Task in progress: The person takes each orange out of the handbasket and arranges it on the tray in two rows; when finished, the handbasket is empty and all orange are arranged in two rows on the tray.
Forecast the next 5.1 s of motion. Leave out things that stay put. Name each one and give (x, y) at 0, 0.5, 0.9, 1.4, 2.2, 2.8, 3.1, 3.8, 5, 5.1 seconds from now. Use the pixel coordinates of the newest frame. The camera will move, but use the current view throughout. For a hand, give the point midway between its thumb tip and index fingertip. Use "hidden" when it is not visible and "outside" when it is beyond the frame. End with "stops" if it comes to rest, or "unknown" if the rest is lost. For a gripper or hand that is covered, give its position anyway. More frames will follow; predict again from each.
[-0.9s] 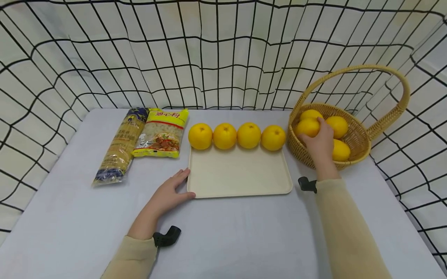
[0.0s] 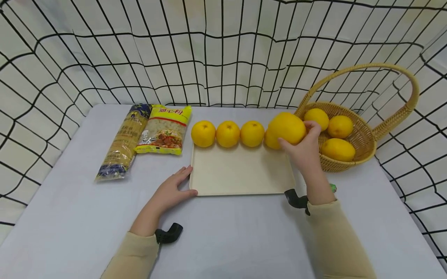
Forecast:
orange: (287, 129) (253, 138) (235, 144) (214, 155) (204, 156) stops
right hand: (283, 130) (246, 137) (232, 145) (208, 154) (199, 154) (197, 154) (198, 154) (257, 130) (324, 139) (322, 139)

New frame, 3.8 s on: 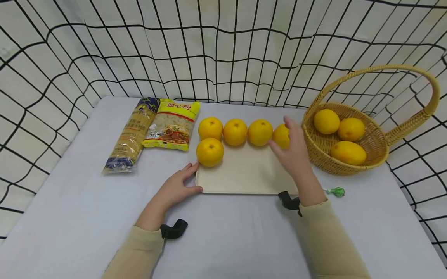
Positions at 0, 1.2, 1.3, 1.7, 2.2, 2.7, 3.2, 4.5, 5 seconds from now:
orange: (348, 153) (346, 151) (346, 151) (345, 150) (344, 150) (348, 147) (350, 138) (301, 142) (288, 143)
right hand: (267, 129) (335, 141) (332, 141) (330, 143) (328, 143) (339, 139) (342, 135) (288, 138) (275, 142)

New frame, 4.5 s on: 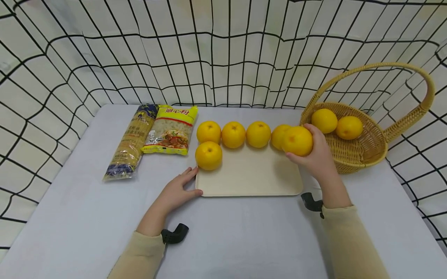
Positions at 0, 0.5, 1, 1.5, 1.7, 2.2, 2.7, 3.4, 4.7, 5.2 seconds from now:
orange: (298, 142) (285, 144) (278, 144) (273, 144) (269, 146) (259, 147) (246, 152) (237, 153) (234, 155) (234, 156)
right hand: (285, 138) (273, 143) (272, 143) (265, 143) (262, 144) (251, 146) (236, 150) (229, 152) stops

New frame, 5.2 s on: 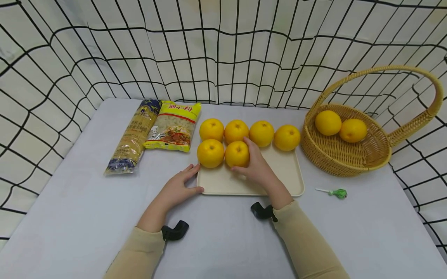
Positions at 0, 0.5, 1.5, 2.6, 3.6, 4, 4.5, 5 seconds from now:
orange: (237, 155) (237, 156) hidden (237, 155) (238, 155) (229, 174) stops

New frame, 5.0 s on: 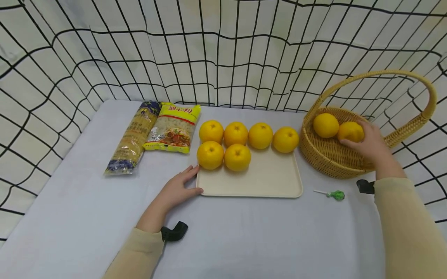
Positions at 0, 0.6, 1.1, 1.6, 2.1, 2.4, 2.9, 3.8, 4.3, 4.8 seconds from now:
orange: (351, 133) (349, 134) (348, 134) (348, 137) (348, 138) (351, 138) (356, 136) (315, 138) (274, 151) (267, 155)
right hand: (339, 128) (337, 133) (336, 132) (337, 135) (339, 133) (341, 131) (345, 132) (305, 136) (266, 149) (259, 152)

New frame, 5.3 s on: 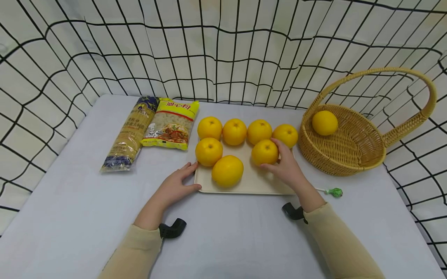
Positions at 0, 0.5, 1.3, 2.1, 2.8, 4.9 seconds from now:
orange: (228, 171) (228, 171) (228, 171) (225, 173) (229, 171) (236, 148)
right hand: (257, 151) (257, 151) (247, 155) (214, 178) (220, 171) (229, 145)

